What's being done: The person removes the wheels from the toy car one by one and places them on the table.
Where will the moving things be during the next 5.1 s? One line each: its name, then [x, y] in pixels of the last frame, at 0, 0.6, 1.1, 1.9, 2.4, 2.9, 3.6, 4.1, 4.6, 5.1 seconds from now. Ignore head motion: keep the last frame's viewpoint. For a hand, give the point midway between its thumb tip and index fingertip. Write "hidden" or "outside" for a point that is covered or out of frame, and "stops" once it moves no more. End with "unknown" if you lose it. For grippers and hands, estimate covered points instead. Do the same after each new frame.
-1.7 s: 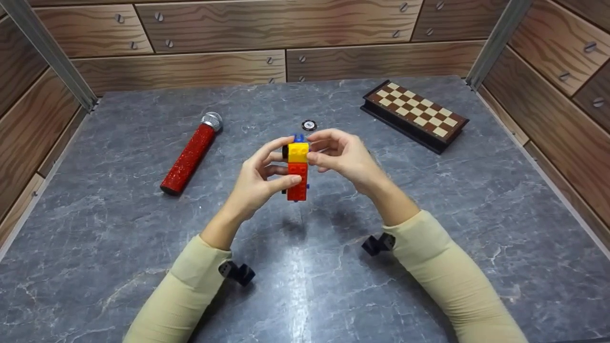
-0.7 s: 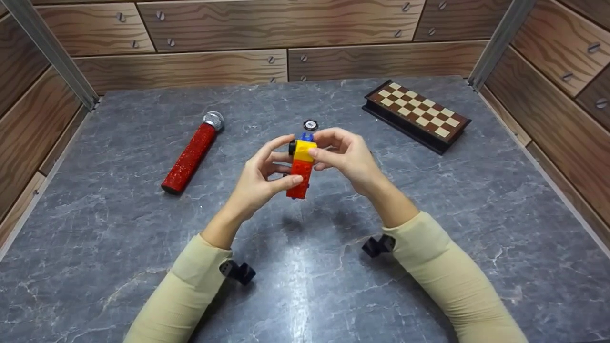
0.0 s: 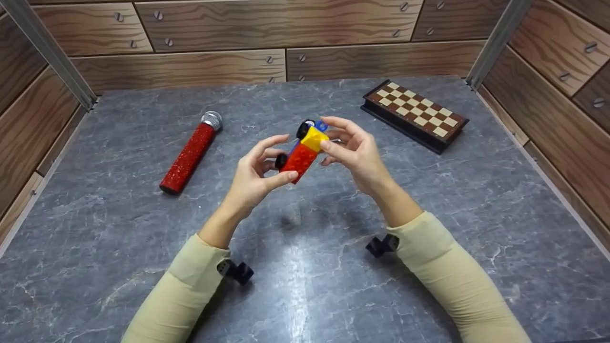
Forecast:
red, yellow and blue toy car: [303, 154] [303, 157] [299, 160] [299, 171] [299, 168] [299, 161] [296, 166] [293, 167] [291, 169] [294, 173]
black toy wheel: [280, 161] [277, 156] [276, 152] [285, 152] [290, 148] [295, 139] [300, 144] [301, 147] [302, 150] [307, 155]
black toy wheel: [303, 131] [309, 135] [314, 143] [320, 163] [321, 164] [321, 162] [313, 172] [307, 177] [305, 179] [308, 187]
right hand: [330, 138] [332, 147] [329, 158] [323, 176] [322, 179] [323, 176] [317, 182] [311, 184] [312, 180] [321, 166]

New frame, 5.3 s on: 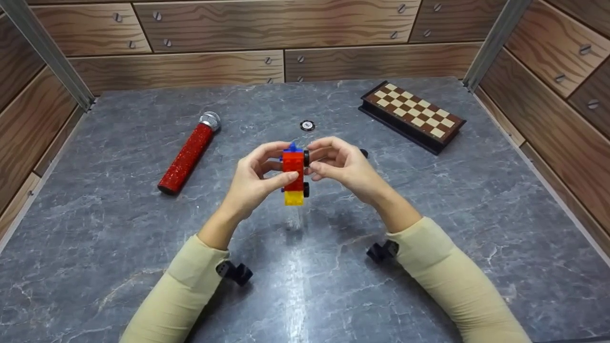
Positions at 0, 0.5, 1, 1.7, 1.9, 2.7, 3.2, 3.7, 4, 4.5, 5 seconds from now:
red, yellow and blue toy car: [294, 175] [295, 177] [296, 178] [296, 183] [296, 184] [293, 182] [294, 185] [294, 184] [293, 185] stops
black toy wheel: [306, 157] [310, 159] [310, 160] [312, 165] [311, 166] [309, 164] [312, 171] stops
black toy wheel: [306, 190] [308, 193] [308, 193] [309, 199] [308, 200] [306, 197] [305, 203] [305, 202] [306, 203] stops
left hand: [303, 165] [306, 167] [306, 169] [309, 173] [309, 174] [306, 171] [307, 175] stops
right hand: [318, 163] [317, 166] [316, 168] [318, 173] [317, 173] [317, 171] [320, 177] stops

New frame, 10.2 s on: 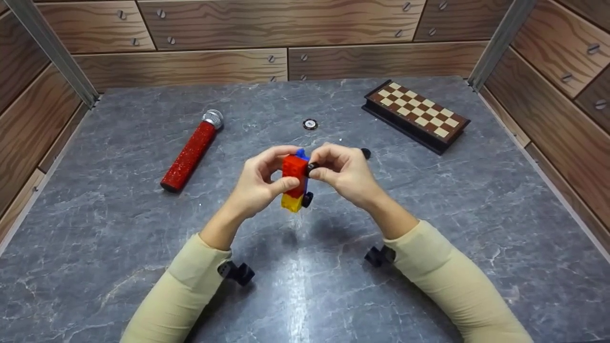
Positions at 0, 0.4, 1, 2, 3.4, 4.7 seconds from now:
red, yellow and blue toy car: [295, 181] [284, 167] [286, 168] [288, 170] stops
black toy wheel: [313, 167] [310, 166] [307, 165] [339, 149] [380, 149] [381, 152]
black toy wheel: [307, 199] [300, 184] [303, 182] [304, 183] stops
left hand: [310, 171] [298, 160] stops

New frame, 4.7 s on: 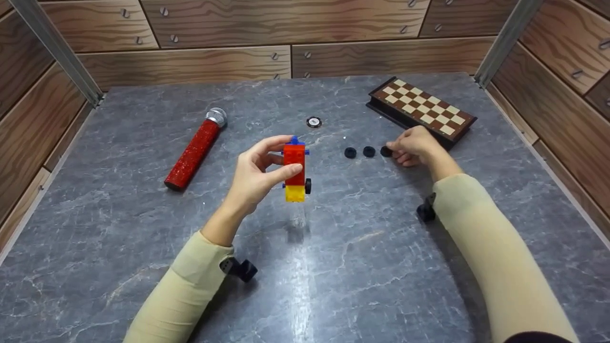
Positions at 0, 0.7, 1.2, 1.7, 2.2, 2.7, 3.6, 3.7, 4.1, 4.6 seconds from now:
right hand: [395, 153] [375, 151] [343, 164] [325, 178] [320, 182] stops

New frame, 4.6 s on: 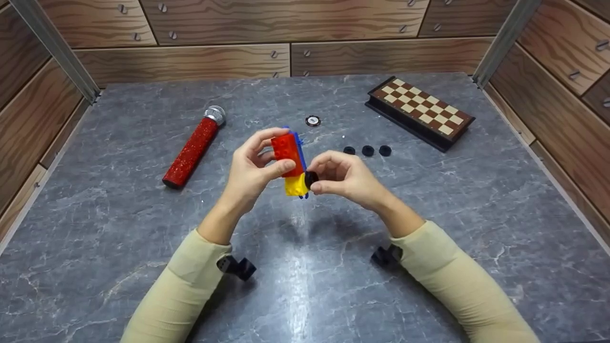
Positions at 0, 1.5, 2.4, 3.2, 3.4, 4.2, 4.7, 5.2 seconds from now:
right hand: [319, 184] [321, 195] [321, 195] [319, 189] [320, 189] [322, 191] [322, 196] [321, 198]

